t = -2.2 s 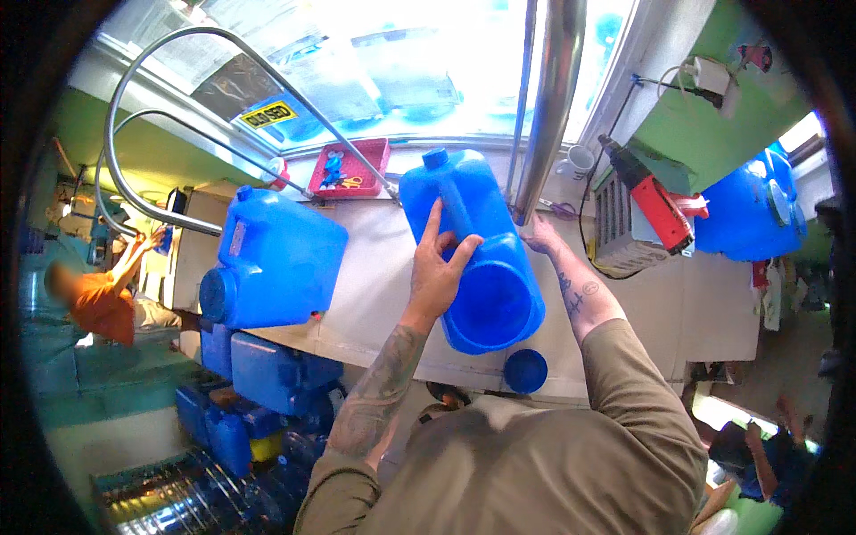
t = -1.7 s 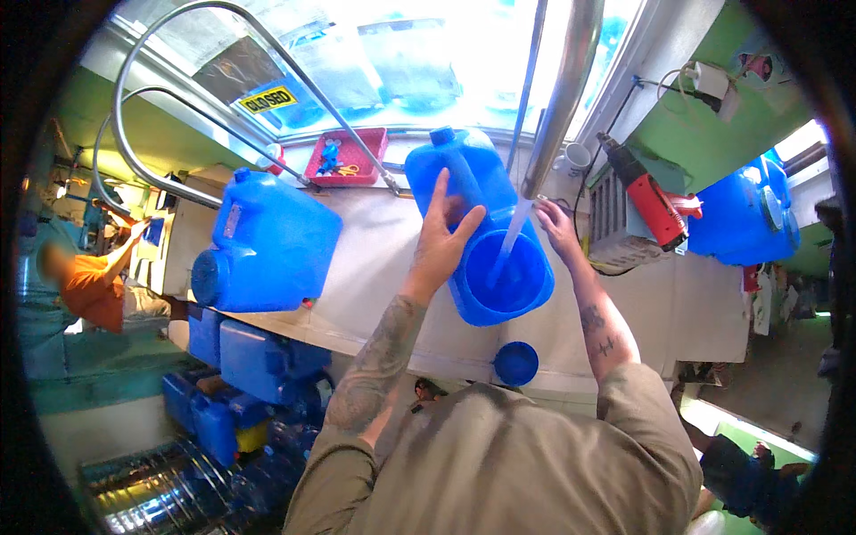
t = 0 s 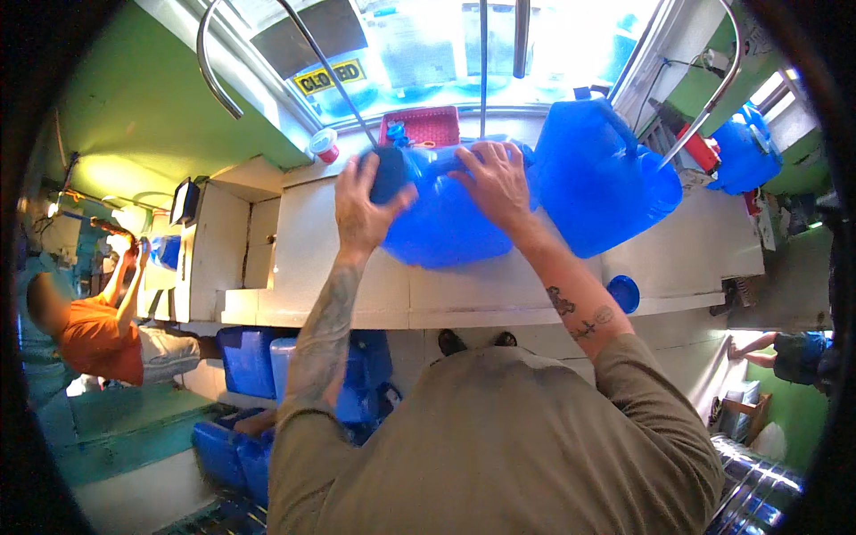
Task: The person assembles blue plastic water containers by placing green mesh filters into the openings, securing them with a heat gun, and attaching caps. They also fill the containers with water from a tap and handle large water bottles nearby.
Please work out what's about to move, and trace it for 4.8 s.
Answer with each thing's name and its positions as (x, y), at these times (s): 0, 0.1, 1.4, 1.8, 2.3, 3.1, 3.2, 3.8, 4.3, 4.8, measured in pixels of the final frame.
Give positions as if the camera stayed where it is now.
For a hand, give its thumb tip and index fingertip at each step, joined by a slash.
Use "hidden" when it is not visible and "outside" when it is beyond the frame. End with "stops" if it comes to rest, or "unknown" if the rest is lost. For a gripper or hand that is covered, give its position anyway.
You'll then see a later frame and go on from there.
blue plastic jerry can with green label: (448, 207) (450, 205) (448, 200) (515, 209) (451, 229) (473, 178) stops
large dark blue screw cap: (387, 175) (369, 161) hidden hidden (542, 293) stops
left hand: (412, 205)/(378, 163) (402, 178)/(366, 153) (352, 194)/(354, 186) (422, 198)/(438, 193) (366, 188)/(373, 183) (465, 132)/(443, 118) (463, 136)/(444, 118) (560, 330)/(580, 309) (594, 409)/(613, 399) (596, 451)/(617, 440)
right hand: (457, 180)/(460, 156) (453, 175)/(459, 151) (527, 271)/(562, 237) (494, 286)/(544, 243) (544, 224)/(562, 230) (485, 156)/(493, 157) (502, 150)/(500, 155) (624, 495)/(626, 499) outside outside

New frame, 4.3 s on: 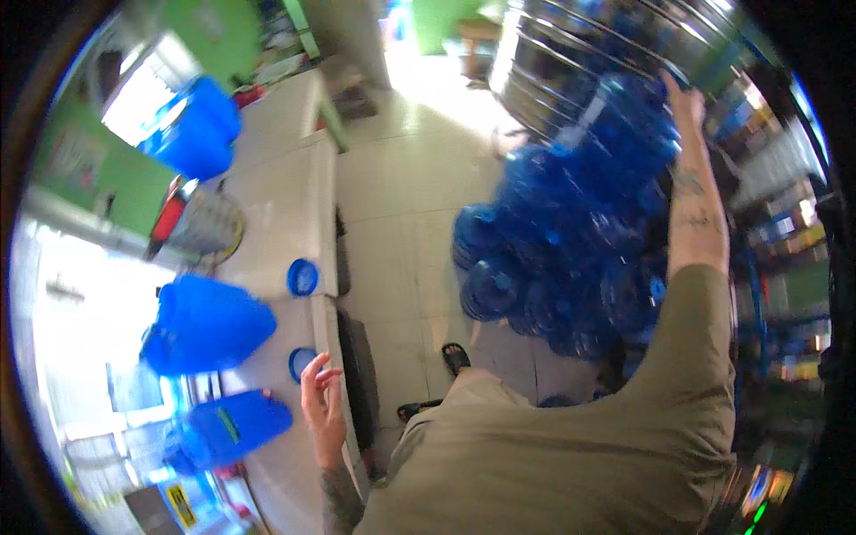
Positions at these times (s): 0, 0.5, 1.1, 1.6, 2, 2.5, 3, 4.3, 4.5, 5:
round translucent blue water bottle: (622, 127) (626, 142) (361, 447) outside (271, 521) (263, 515) (245, 533) outside outside (268, 525)
small blue bottle cap: (675, 78) (686, 88) (307, 488) outside outside outside hidden hidden hidden outside
left hand: (334, 374)/(324, 353) (371, 373)/(357, 351) (351, 481)/(296, 441) outside outside outside outside outside outside outside
right hand: (662, 74)/(687, 91) (682, 83)/(696, 93) (434, 345)/(438, 231) outside outside outside outside outside outside outside

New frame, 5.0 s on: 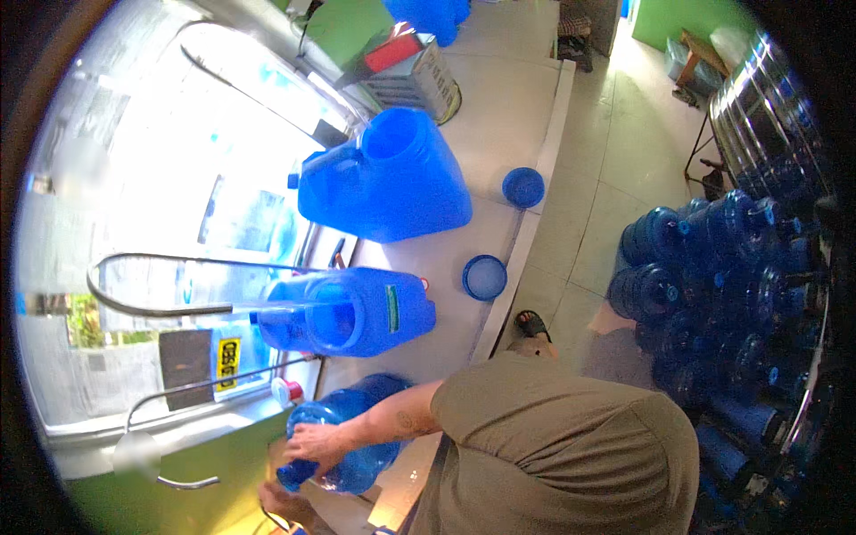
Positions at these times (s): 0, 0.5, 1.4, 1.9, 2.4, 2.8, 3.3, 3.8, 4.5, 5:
round translucent blue water bottle: (350, 435) (353, 438) (391, 392) (387, 408) (323, 461) (319, 445) (324, 441) (321, 443) (328, 429) (328, 429)
small blue bottle cap: (288, 476) (437, 375) hidden hidden (455, 356) stops
curved steel gooseneck faucet: (136, 405) (136, 405) (136, 405) (136, 405) (168, 409) (139, 415) stops
left hand: (261, 479)/(270, 482) (310, 477)/(286, 480) (388, 438)/(398, 420) (337, 482)/(340, 463) (309, 472)/(289, 473) (307, 453)/(288, 460) (308, 447)/(294, 457) (294, 461)/(282, 463) (402, 326)/(359, 326) (387, 160)/(347, 177)
right hand: (318, 486)/(288, 462) (445, 381)/(432, 380) (358, 494)/(329, 469) (290, 441)/(276, 419) (185, 455)/(187, 455) (344, 347)/(339, 333) (325, 352)/(324, 346) (566, 314)/(570, 309) (583, 222)/(589, 225) (547, 166)/(546, 166)

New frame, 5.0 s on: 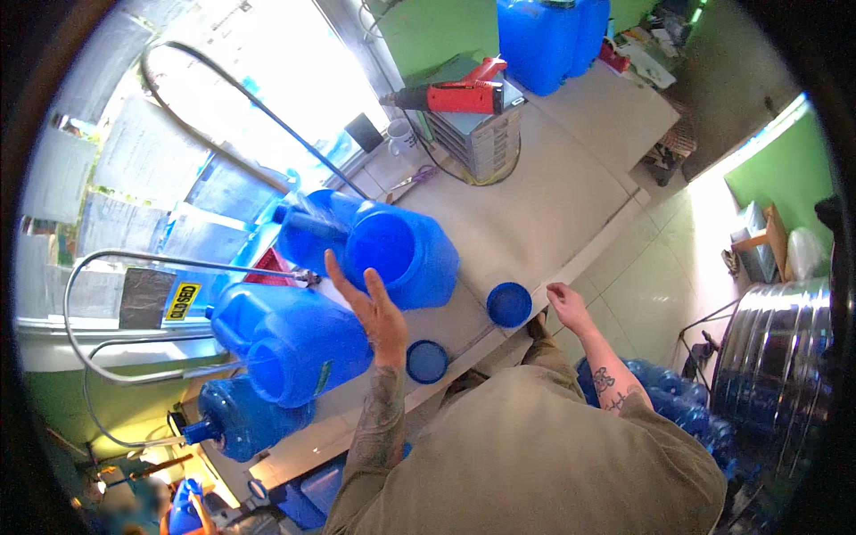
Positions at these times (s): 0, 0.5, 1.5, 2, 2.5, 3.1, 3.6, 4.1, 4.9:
purple-handled scissors: (415, 178) (415, 178) (518, 281) (389, 389) (340, 413) stops
left hand: (371, 270)/(329, 255) (363, 297)/(331, 286) (384, 267)/(352, 252) (388, 408)/(386, 397) (393, 410)/(386, 400) (448, 378)/(430, 367) (512, 332)/(494, 323) (534, 306)/(517, 294) (533, 313)/(514, 302)
right hand: (549, 293)/(549, 289) (426, 205)/(420, 188) (520, 277)/(517, 280) (401, 389)/(403, 383) (434, 379)/(431, 367) (505, 284)/(502, 259) (513, 158)/(503, 133) (509, 150)/(498, 125) (508, 137)/(510, 133)

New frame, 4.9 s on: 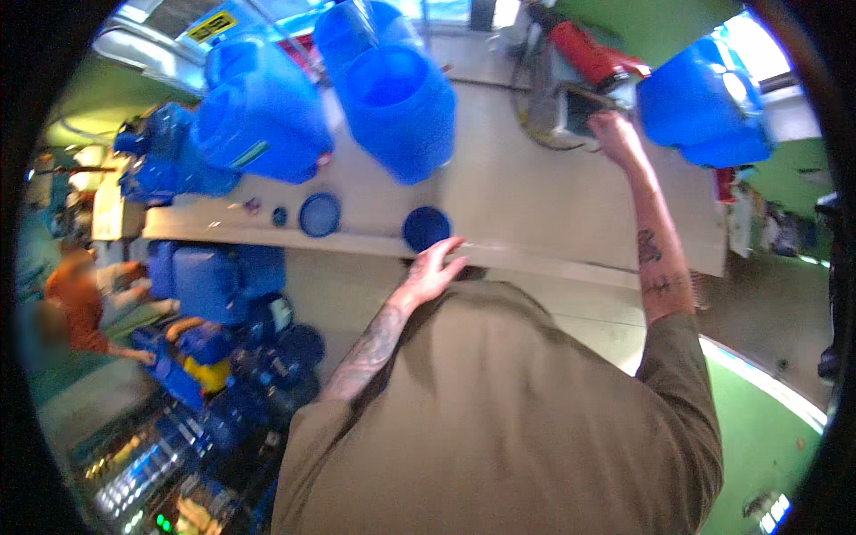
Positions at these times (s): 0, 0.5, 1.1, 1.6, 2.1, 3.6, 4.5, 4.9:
green plastic seal sleeve: hidden hidden hidden hidden hidden (337, 171) (311, 170) (331, 163)
left hand: (464, 260)/(458, 237) (438, 258)/(437, 236) (374, 398)/(374, 401) (371, 392)/(372, 392) (364, 384)/(365, 383) (363, 192)/(366, 189) (320, 184)/(321, 182) (334, 175)/(334, 173)
right hand: (589, 122)/(593, 123) (584, 121)/(593, 109) (570, 274)/(569, 284) (553, 348)/(550, 348) (569, 284)/(566, 284) (379, 194)/(390, 186) (411, 218)/(418, 224) (495, 278)/(495, 284)

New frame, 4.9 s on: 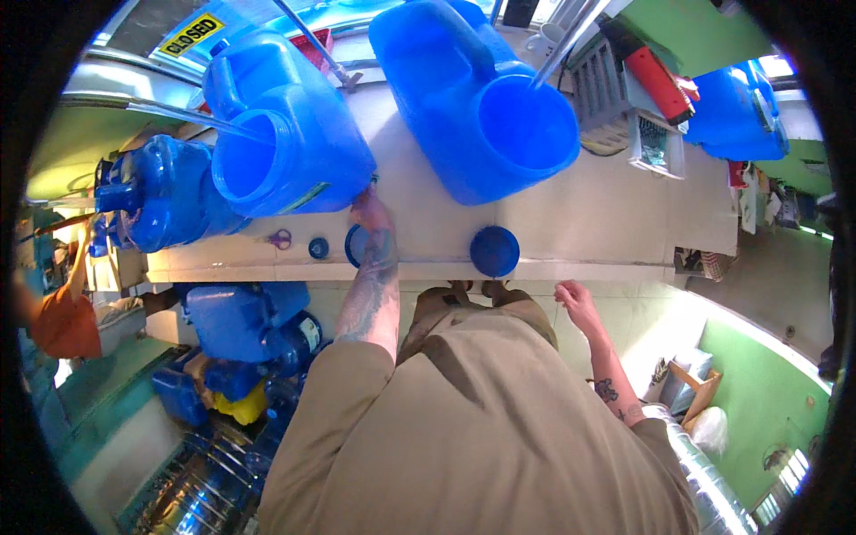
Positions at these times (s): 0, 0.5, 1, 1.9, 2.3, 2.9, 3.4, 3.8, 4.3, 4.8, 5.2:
green plastic seal sleeve: hidden hidden hidden (646, 146) (588, 198) (577, 206) (560, 198) (501, 211) (492, 189) (487, 184) (481, 180)
red heat gun: (655, 83) (655, 83) (655, 83) (655, 83) (655, 83) (655, 83) (655, 83) (644, 76) (639, 87) (625, 165) (599, 175)
left hand: (368, 189)/(366, 187) (370, 186)/(363, 183) (408, 353)/(404, 357) (502, 294)/(493, 281) (589, 201)/(586, 192) (584, 209)/(572, 193) (556, 199)/(547, 200) (501, 213)/(493, 214) (481, 198)/(473, 192) (490, 184)/(480, 186) (470, 182)/(464, 183)
right hand: (559, 288)/(556, 292) (563, 354)/(562, 357) (578, 342)/(575, 344) (649, 148)/(651, 134) (595, 193)/(587, 175) (593, 203)/(588, 201) (647, 178)/(647, 175) (690, 106)/(690, 87) (663, 112)/(655, 84) (621, 201)/(618, 196) (596, 208)/(592, 206)

